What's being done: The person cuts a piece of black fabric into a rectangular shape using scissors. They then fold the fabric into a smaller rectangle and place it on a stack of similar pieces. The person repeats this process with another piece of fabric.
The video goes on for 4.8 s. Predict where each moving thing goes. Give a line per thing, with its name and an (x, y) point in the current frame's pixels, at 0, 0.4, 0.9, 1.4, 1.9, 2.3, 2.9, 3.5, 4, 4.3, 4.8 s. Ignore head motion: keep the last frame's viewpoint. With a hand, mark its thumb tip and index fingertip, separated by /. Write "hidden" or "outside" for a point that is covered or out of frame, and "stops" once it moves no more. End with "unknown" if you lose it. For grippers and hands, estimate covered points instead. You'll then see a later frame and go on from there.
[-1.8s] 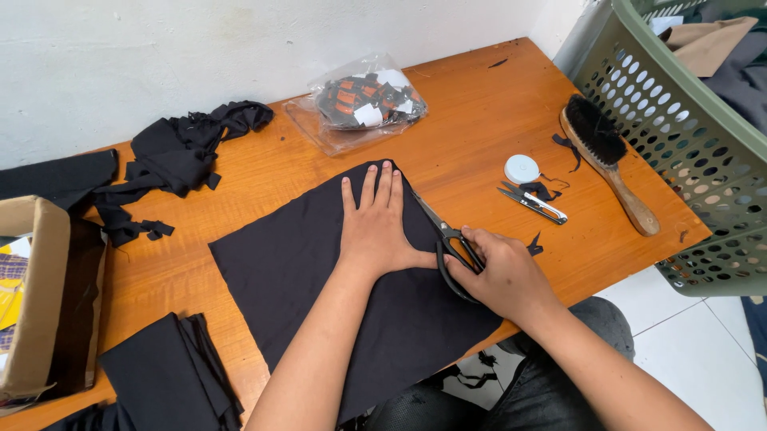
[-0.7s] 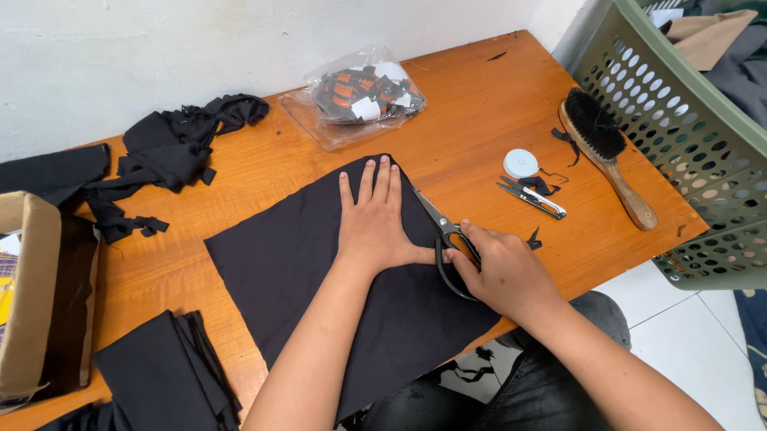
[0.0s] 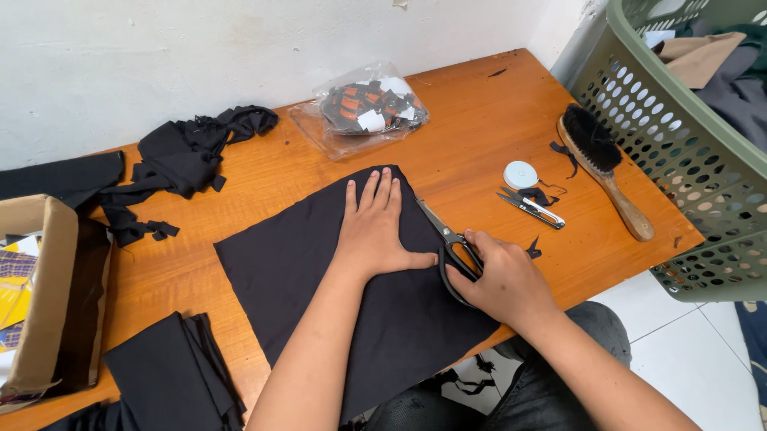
large black-handled scissors: (448, 237) (447, 236) (443, 235) (441, 231) (438, 228) (437, 228) (436, 223) (433, 221) (433, 217) stops
left hand: (438, 262)/(397, 184) (438, 275)/(396, 184) (435, 275)/(396, 184) (435, 278)/(396, 184) (429, 278)/(396, 183) (428, 279)/(396, 184) (429, 278)/(396, 183) (428, 279)/(396, 183) (432, 281)/(397, 184) (438, 282)/(398, 184) (439, 282)/(397, 184)
right hand: (449, 269)/(470, 234) (446, 266)/(469, 235) (446, 257)/(461, 234) (441, 254)/(459, 229) (434, 256)/(458, 231) (432, 255)/(460, 232) (430, 251)/(460, 228) (432, 243)/(456, 225) stops

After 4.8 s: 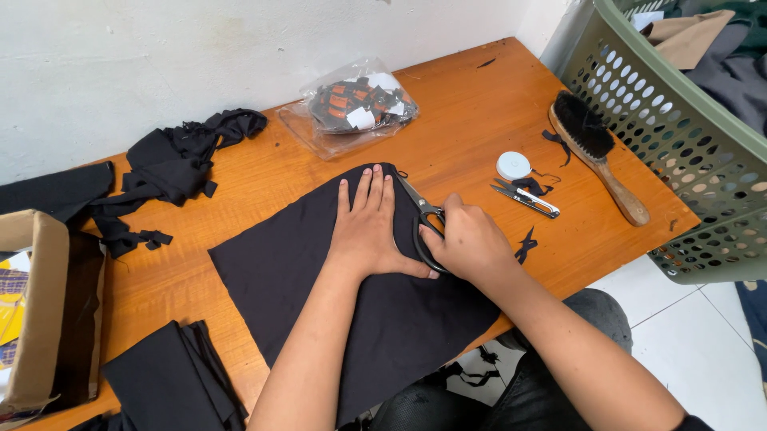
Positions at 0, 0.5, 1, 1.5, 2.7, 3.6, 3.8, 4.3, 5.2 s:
large black-handled scissors: (425, 210) (423, 207) (421, 205) (419, 202) (440, 177) (475, 155) (475, 151) (476, 154) (452, 178)
black fabric piece: (361, 292) (361, 292) (359, 292) hidden (360, 291) (375, 279) (371, 290) (365, 313) (355, 329)
right hand: (425, 234)/(451, 216) (421, 228)/(450, 214) (419, 225)/(446, 212) (416, 225)/(444, 211) (421, 200)/(457, 180) (479, 165)/(471, 160) (479, 163)/(472, 161) (480, 167)/(477, 168) (468, 199)/(465, 174)

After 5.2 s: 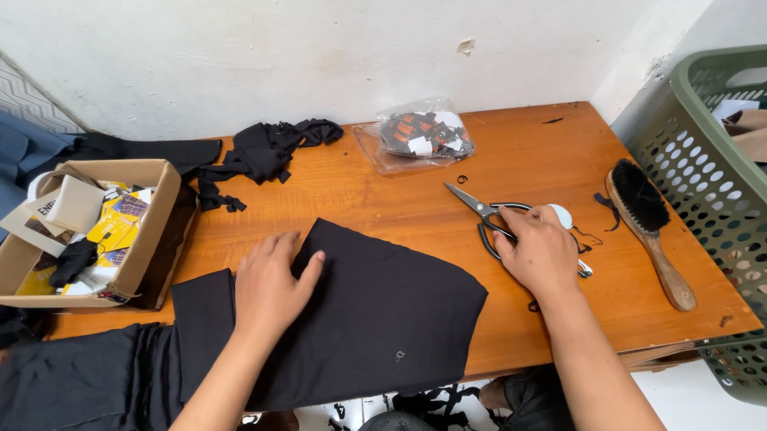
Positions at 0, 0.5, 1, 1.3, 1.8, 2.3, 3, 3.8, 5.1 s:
black fabric piece: (366, 321) (371, 318) (385, 311) (368, 286) (363, 298) (370, 300) (369, 274) (367, 309) (381, 328)
left hand: (322, 257)/(298, 236) (333, 243)/(320, 242) (274, 213)/(260, 234) (243, 222)/(239, 242) (237, 329)/(221, 355) (282, 362)/(270, 340) (342, 351)/(338, 293) (358, 338)/(347, 297) (309, 395)/(322, 360)
right hand: (500, 236)/(502, 213) (470, 297)/(471, 281) (512, 254)/(512, 242) (408, 240)/(417, 198) (418, 376)/(408, 374) (475, 326)/(475, 319) (413, 347)/(406, 272) (398, 350)/(393, 293) (473, 382)/(463, 360)

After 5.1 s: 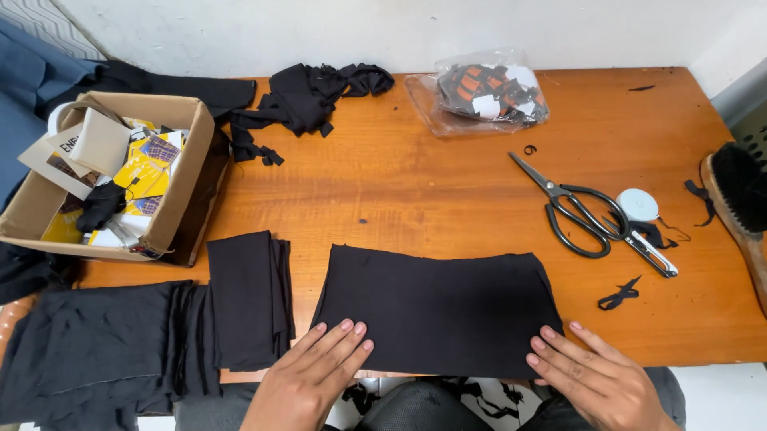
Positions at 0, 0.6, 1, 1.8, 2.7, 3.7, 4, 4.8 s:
black fabric piece: (436, 311) (438, 318) (446, 296) (437, 293) (436, 328) (447, 301) stops
left hand: (355, 376)/(371, 341) (339, 382)/(344, 371) (333, 304)/(328, 287) (393, 331)/(392, 278) (329, 328)/(341, 312) (372, 323)/(386, 284) (372, 320)/(388, 279) (363, 322)/(367, 308)
right hand: (537, 380)/(529, 357) (570, 366)/(556, 357) (573, 294)/(563, 273) (509, 330)/(488, 282) (566, 325)/(545, 313) (528, 336)/(506, 288) (549, 322)/(522, 287) (552, 318)/(540, 309)

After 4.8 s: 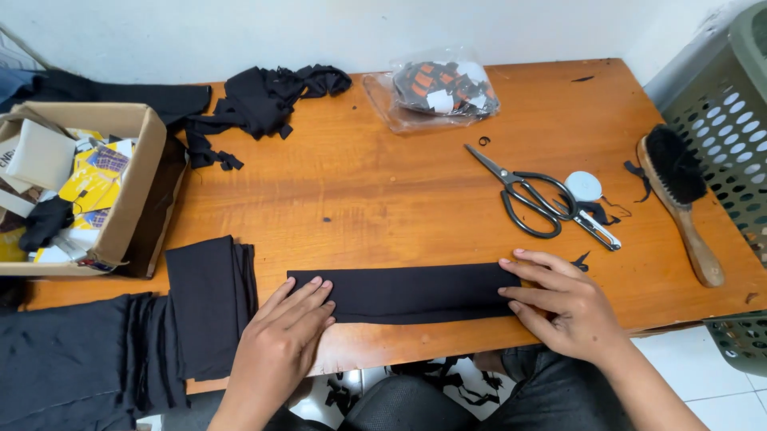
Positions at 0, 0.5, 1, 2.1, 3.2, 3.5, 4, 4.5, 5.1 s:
black fabric piece: (410, 295) (412, 296) (409, 302) (419, 310) (406, 324) (397, 335) (435, 335) outside outside
left hand: (331, 321)/(334, 306) (382, 297)/(380, 265) (350, 301)/(352, 285) (315, 357)/(329, 326) (356, 359)/(328, 296) (315, 373)/(294, 320) (369, 399)/(365, 372) outside outside
right hand: (512, 300)/(501, 293) (449, 295)/(434, 253) (474, 301)/(462, 260) (527, 328)/(509, 294) (486, 338)/(479, 288) (487, 335)/(480, 295) (335, 355)/(327, 317) outside outside

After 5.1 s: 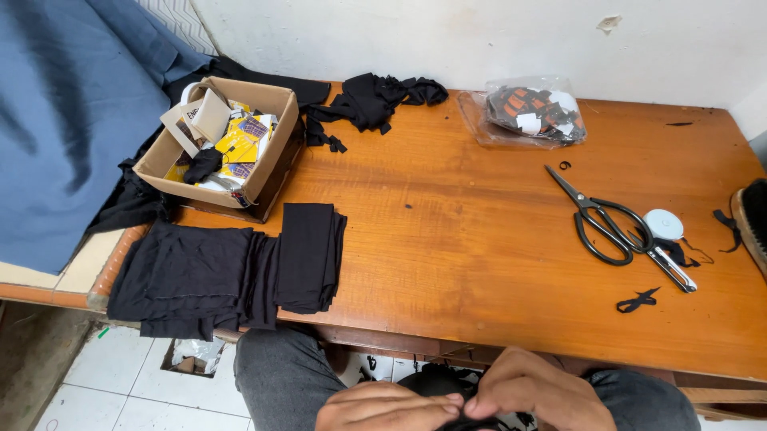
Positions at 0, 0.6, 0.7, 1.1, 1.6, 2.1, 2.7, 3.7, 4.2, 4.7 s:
large black-handled scissors: (590, 207) (590, 207) (590, 207) (596, 208) (593, 208) (607, 295) (569, 353) (567, 366) (561, 361) (559, 359)
black fabric piece: (461, 409) (460, 376) (459, 381) (466, 333) (464, 298) (467, 316) (471, 316) (481, 329) (485, 332) (493, 335)
left hand: (446, 424)/(459, 409) (466, 355)/(474, 356) (476, 365)/(484, 346) (474, 319)/(479, 300) (474, 246)/(476, 245) (482, 294)/(496, 288) (486, 322)/(497, 314) (498, 338)/(507, 339) (504, 343)/(514, 339) (509, 349)/(520, 342)
right hand: outside/(470, 409) (456, 351)/(454, 354) (460, 343)/(460, 354) (607, 237)/(605, 229) (606, 246)/(602, 204) (672, 372)/(594, 268) (597, 407)/(546, 331) (567, 380)/(535, 348) (558, 397)/(537, 359) (562, 408)/(529, 361)

